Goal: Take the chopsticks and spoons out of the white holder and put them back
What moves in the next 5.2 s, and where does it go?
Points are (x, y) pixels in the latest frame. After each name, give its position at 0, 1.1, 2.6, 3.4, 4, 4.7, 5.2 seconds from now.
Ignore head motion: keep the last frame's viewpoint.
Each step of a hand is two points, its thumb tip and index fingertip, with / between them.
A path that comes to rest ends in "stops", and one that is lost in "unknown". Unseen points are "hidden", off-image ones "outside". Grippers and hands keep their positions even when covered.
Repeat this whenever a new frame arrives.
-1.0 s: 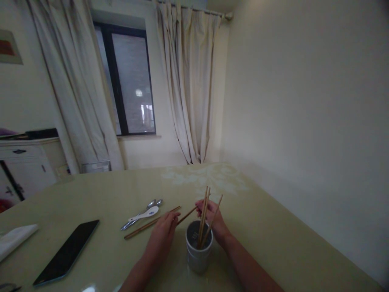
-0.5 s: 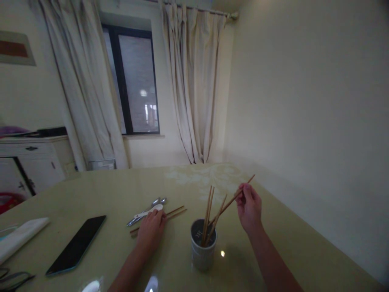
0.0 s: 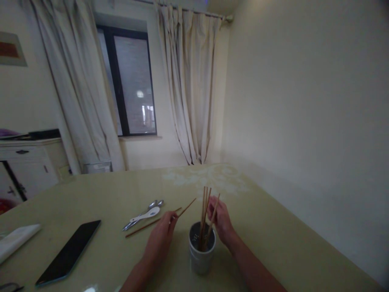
large metal spoon: (145, 213) (145, 213) (145, 213) (145, 213) (145, 213) (144, 212) (151, 201)
wooden chopstick: (178, 217) (213, 208) hidden hidden hidden hidden hidden
wooden chopstick: (153, 222) (161, 224) (219, 197) hidden hidden hidden hidden
left hand: (175, 217)/(177, 218) (164, 219)/(167, 223) (197, 241)/(198, 218) (173, 211)/(182, 209) (134, 215)/(135, 216) (139, 218)/(142, 218) (147, 207)/(149, 206)
right hand: (211, 195)/(209, 208) (215, 194)/(210, 207) (224, 190)/(219, 191) (204, 202)/(200, 207) (199, 207)/(198, 212) stops

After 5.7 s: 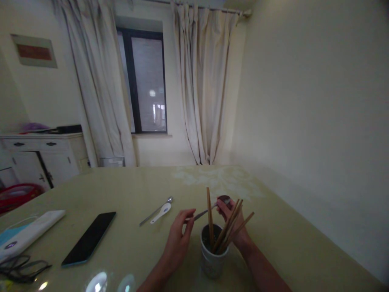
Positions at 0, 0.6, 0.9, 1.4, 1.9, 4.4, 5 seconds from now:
white ceramic spoon: (162, 213) (162, 213) (162, 213) (162, 213) (162, 213) (202, 219) (236, 198)
large metal spoon: (210, 208) (224, 216) (220, 227) (220, 227) (220, 227) hidden hidden
long thin metal spoon: (156, 211) (156, 211) (156, 211) (159, 212) (175, 195) (199, 207) (199, 207)
left hand: (193, 217)/(196, 213) (208, 246)/(211, 224) (184, 214)/(187, 210) (150, 214)/(150, 217) (163, 205)/(164, 206) (192, 220)/(195, 214) (216, 257)/(212, 226)
right hand: (218, 200)/(219, 202) (229, 199)/(221, 203) (226, 202)/(218, 210) (217, 202)/(213, 216) (211, 207)/(206, 210) unknown

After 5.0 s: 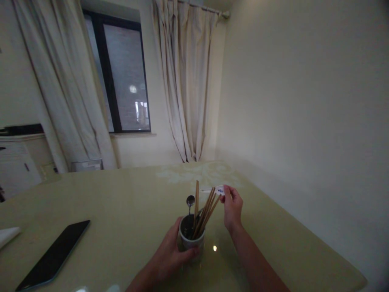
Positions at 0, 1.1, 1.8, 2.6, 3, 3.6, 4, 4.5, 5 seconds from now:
white utensil holder: (192, 241) (185, 231) (187, 231) (188, 230) (189, 232) stops
white ceramic spoon: (216, 191) (187, 218) (189, 225) stops
large metal spoon: hidden hidden (189, 208) (185, 207) (185, 209) (188, 210) (194, 211) stops
long thin metal spoon: (190, 208) (190, 208) (190, 208) (190, 208) (179, 206) (185, 206) (189, 207) stops
left hand: (198, 248)/(195, 220) (192, 239)/(190, 212) (192, 244)/(189, 212) (190, 238)/(176, 203) (192, 241)/(181, 206) (191, 242)/(184, 210) (191, 242)/(188, 212) stops
right hand: (225, 185)/(223, 188) (192, 215)/(187, 209) (195, 204)/(190, 196) (193, 200)/(194, 197) (191, 201)/(189, 204) (190, 202)/(190, 204) (191, 207)/(189, 206) (193, 211)/(191, 204) (193, 212)/(190, 204)

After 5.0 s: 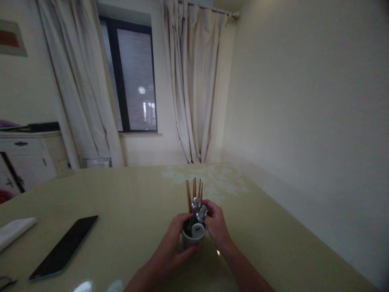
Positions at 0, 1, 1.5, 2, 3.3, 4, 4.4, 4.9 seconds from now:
white utensil holder: (193, 238) (193, 238) (194, 238) (193, 236) (191, 239) (207, 211) (235, 200) (238, 200)
white ceramic spoon: (198, 231) (198, 231) (198, 231) (198, 231) hidden (210, 204) (237, 194) (240, 193)
large metal spoon: (201, 216) (203, 217) (204, 218) (203, 216) (201, 212) (216, 196) (244, 190) (251, 194)
long thin metal spoon: (195, 208) (198, 209) (199, 209) (197, 207) (197, 207) (212, 190) (228, 189) (250, 187)
bunch of wooden chopsticks: (195, 195) (195, 195) (195, 195) (195, 195) (189, 205) (207, 183) (240, 177) (245, 178)
left hand: (196, 247)/(194, 216) (195, 247)/(195, 219) (195, 248)/(196, 218) (197, 247)/(184, 207) (193, 185)/(194, 192) (169, 207)/(179, 206) (176, 211)/(183, 208) (179, 211)/(185, 208)
right hand: (198, 215)/(195, 206) (195, 213)/(196, 207) (197, 210)/(196, 208) (211, 196)/(198, 203) (193, 217)/(191, 210) (199, 207)/(208, 193) (226, 191)/(237, 189) (233, 187)/(257, 189)

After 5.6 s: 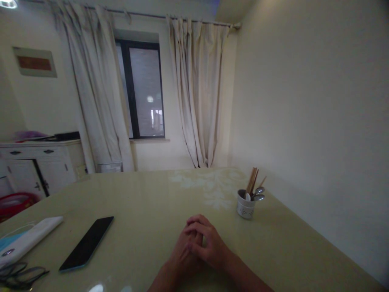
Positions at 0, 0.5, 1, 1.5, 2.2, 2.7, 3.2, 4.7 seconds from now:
white utensil holder: (246, 205) (246, 205) (246, 205) (246, 205) (246, 205) (245, 204) (228, 205) (190, 240)
white ceramic spoon: (247, 198) (247, 198) (247, 198) (247, 198) (247, 198) (247, 198) (229, 198) (197, 231)
large metal spoon: (258, 198) (258, 198) (258, 198) (258, 198) (258, 198) (258, 198) (239, 198) (204, 218)
long thin metal spoon: (258, 192) (258, 192) (258, 192) (258, 192) (258, 192) (258, 192) (240, 192) (199, 210)
bunch of wooden chopsticks: (252, 182) (252, 182) (252, 182) (252, 182) (252, 182) (252, 182) (233, 182) (145, 206)
left hand: (208, 248)/(210, 229) (206, 246)/(210, 239) (205, 246)/(209, 235) (202, 239)/(209, 226) (193, 237)/(194, 244) (193, 240)/(193, 248) (196, 236)/(193, 248) (146, 201)/(149, 202)
right hand: (186, 246)/(183, 234) (189, 244)/(186, 222) (190, 242)/(186, 222) (194, 221)/(195, 232) (228, 204)/(230, 214) (234, 201)/(257, 201) (223, 205)/(231, 202) (188, 266)/(188, 222)

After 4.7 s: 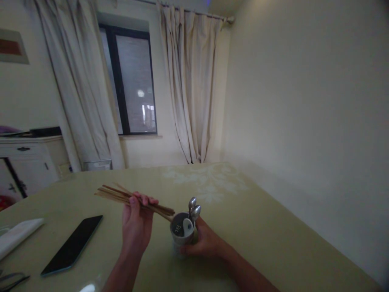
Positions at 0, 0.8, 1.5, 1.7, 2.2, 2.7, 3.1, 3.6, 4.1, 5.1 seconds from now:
bunch of wooden chopsticks: (136, 201) (159, 198) (159, 199) (160, 198) (161, 198) (164, 199) (162, 209) (164, 214) stops
left hand: (137, 197)/(141, 198) (166, 204)/(166, 201) (169, 205)/(169, 203) (170, 206)/(170, 204) (172, 209)/(170, 209) (163, 212)/(164, 208) (149, 223)/(156, 211) (164, 217)/(159, 207) (164, 216)/(161, 207) (162, 214)/(160, 207)

